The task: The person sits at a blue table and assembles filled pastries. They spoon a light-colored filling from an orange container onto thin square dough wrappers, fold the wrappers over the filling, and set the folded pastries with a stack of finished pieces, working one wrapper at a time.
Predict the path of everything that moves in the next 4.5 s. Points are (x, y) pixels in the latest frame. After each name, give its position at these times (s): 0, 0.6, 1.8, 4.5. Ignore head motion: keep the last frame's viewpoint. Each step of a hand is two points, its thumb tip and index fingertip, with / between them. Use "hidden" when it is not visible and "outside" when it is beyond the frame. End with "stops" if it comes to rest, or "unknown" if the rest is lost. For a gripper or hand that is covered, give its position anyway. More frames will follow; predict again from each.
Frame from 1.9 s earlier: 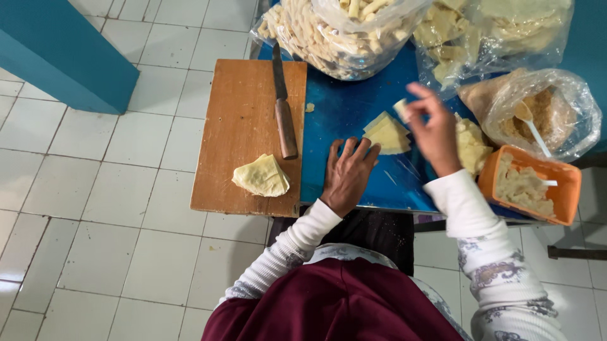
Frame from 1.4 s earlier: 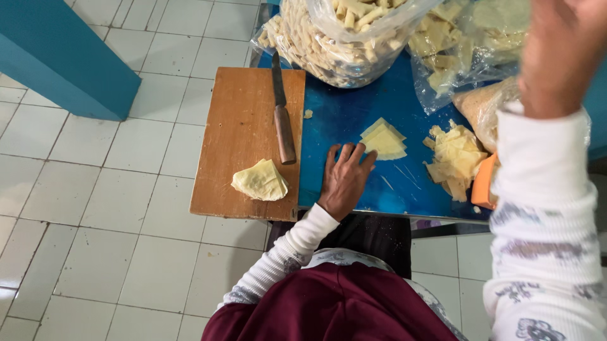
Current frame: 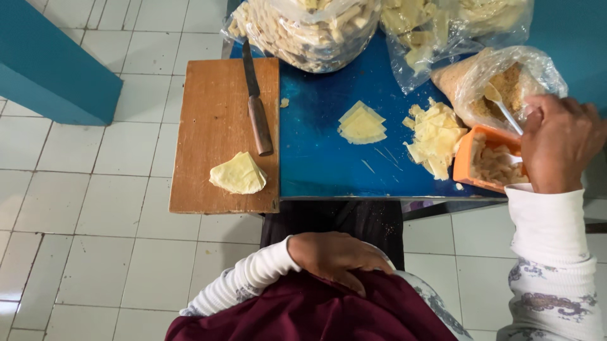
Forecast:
left hand: (366, 301)/(395, 275) (357, 284)/(354, 279) (363, 310)/(364, 313) outside
right hand: (539, 125)/(532, 120) (523, 120)/(531, 120) (526, 133)/(524, 131) unknown

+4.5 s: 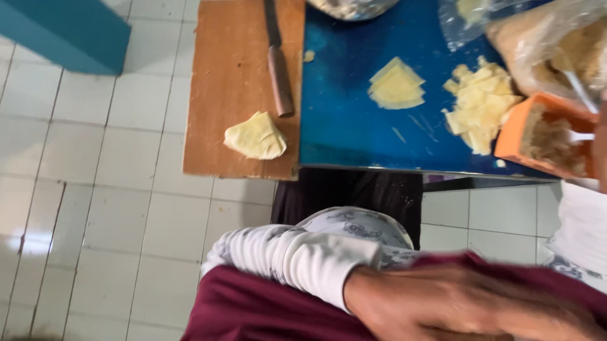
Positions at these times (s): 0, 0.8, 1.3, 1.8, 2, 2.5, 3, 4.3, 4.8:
white plastic spoon: hidden (579, 76) (571, 78) (570, 79) (576, 80) (455, 85) (412, 96) (574, 66) (574, 66)
left hand: outside outside/(506, 336) (380, 95)/(371, 73) (377, 106)/(365, 84) (377, 107)/(366, 89) (376, 105)/(367, 96) (374, 94)/(371, 94) (387, 108)/(386, 85) (391, 110)/(394, 82)

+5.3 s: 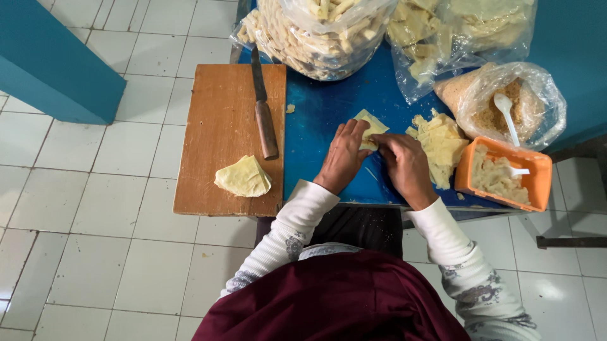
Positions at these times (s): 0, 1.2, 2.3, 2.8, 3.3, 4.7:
thin dough wrapper: (372, 132) (367, 135) (374, 124) (372, 117) hidden hidden
thin dough wrapper: hidden hidden (364, 132) (364, 132) (381, 131) (359, 162)
left hand: (369, 152)/(369, 127) (357, 137)/(356, 136) (352, 135)/(344, 126) (351, 128)/(346, 121) (376, 119)/(371, 113) (342, 172)/(343, 143)
right hand: (381, 146)/(376, 136) (368, 138)/(369, 135) (379, 133)/(367, 117) (367, 111)/(369, 94) outside (551, 124)/(550, 116)

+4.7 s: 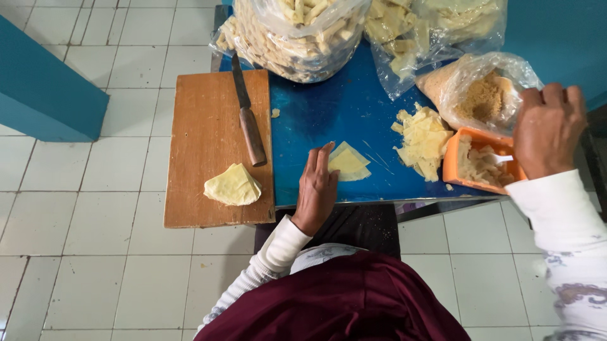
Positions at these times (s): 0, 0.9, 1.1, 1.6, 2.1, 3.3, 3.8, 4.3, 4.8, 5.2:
white plastic spoon: hidden (486, 115) (493, 110) (367, 164) (361, 171) (485, 105) stops
left hand: (332, 171)/(331, 143) (330, 173)/(328, 149) (329, 170)/(329, 150) (334, 172)/(326, 146) (336, 168)/(334, 143) (346, 182)/(344, 160) (349, 185)/(345, 166) (341, 166)/(345, 164) (346, 173)/(344, 165) (345, 162)/(342, 163)
right hand: (531, 109)/(530, 101) (503, 126)/(503, 121) (513, 123)/(511, 118) (387, 169)/(381, 161) (387, 179)/(374, 171) (369, 180)/(376, 170) (363, 179)/(358, 165) (360, 164)/(360, 158) (355, 171)/(354, 162) (356, 164)/(356, 160)

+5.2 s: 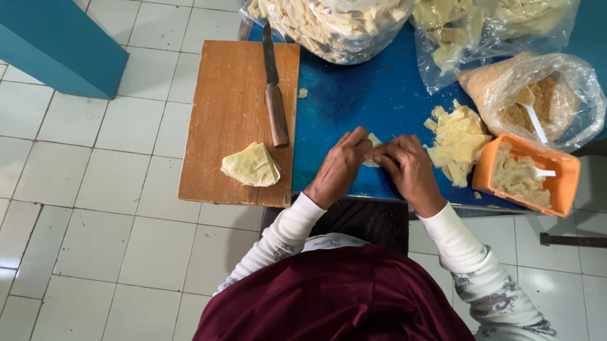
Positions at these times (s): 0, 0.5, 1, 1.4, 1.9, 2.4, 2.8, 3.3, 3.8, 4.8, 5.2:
white plastic spoon: (531, 111) (531, 111) (531, 111) (531, 111) (529, 112) (528, 112) (531, 109) (522, 126) (495, 125) (384, 170) (544, 114)
thin dough wrapper: (370, 163) (370, 163) (370, 163) (370, 163) (370, 163) (377, 150) (401, 148) (372, 162) stops
left hand: (366, 154)/(363, 154) (357, 152)/(358, 149) (360, 155)/(355, 143) (360, 156)/(355, 146) (360, 154)/(351, 147) (360, 151)/(354, 152) (390, 149)/(382, 140) (350, 160)/(347, 153) (342, 160)/(340, 149) (353, 165)/(350, 149) (359, 175)/(355, 157)
right hand: (376, 157)/(377, 152) (377, 163)/(374, 152) (397, 143)/(376, 118) (376, 143)/(371, 132) outside (546, 121)/(549, 124) (547, 120)/(547, 125) (546, 137)/(544, 137) (526, 143)/(521, 136) (407, 182)/(402, 176) (563, 141)/(557, 140)

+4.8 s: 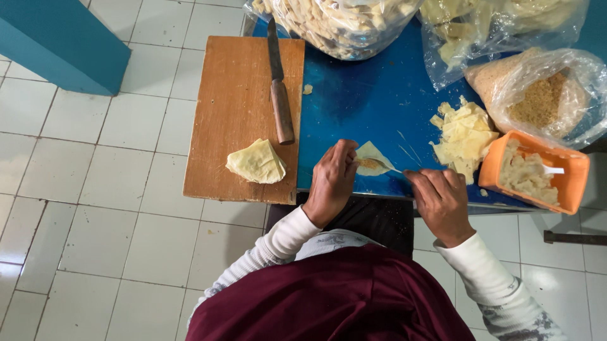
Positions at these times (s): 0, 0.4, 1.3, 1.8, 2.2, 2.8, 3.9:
white plastic spoon: (389, 168) (551, 110) (511, 115) stops
left hand: (357, 162)/(354, 146) (363, 172)/(360, 154) (368, 177)/(367, 155) (374, 181)/(378, 154) (370, 182)/(366, 157) (356, 154)/(361, 152) (354, 159)/(358, 149)
right hand: (412, 180)/(407, 174) (570, 138)/(564, 138) (391, 167)/(394, 157) (389, 167)/(385, 160) (379, 169)/(377, 165) (379, 160)/(371, 153) (378, 163)/(371, 152)

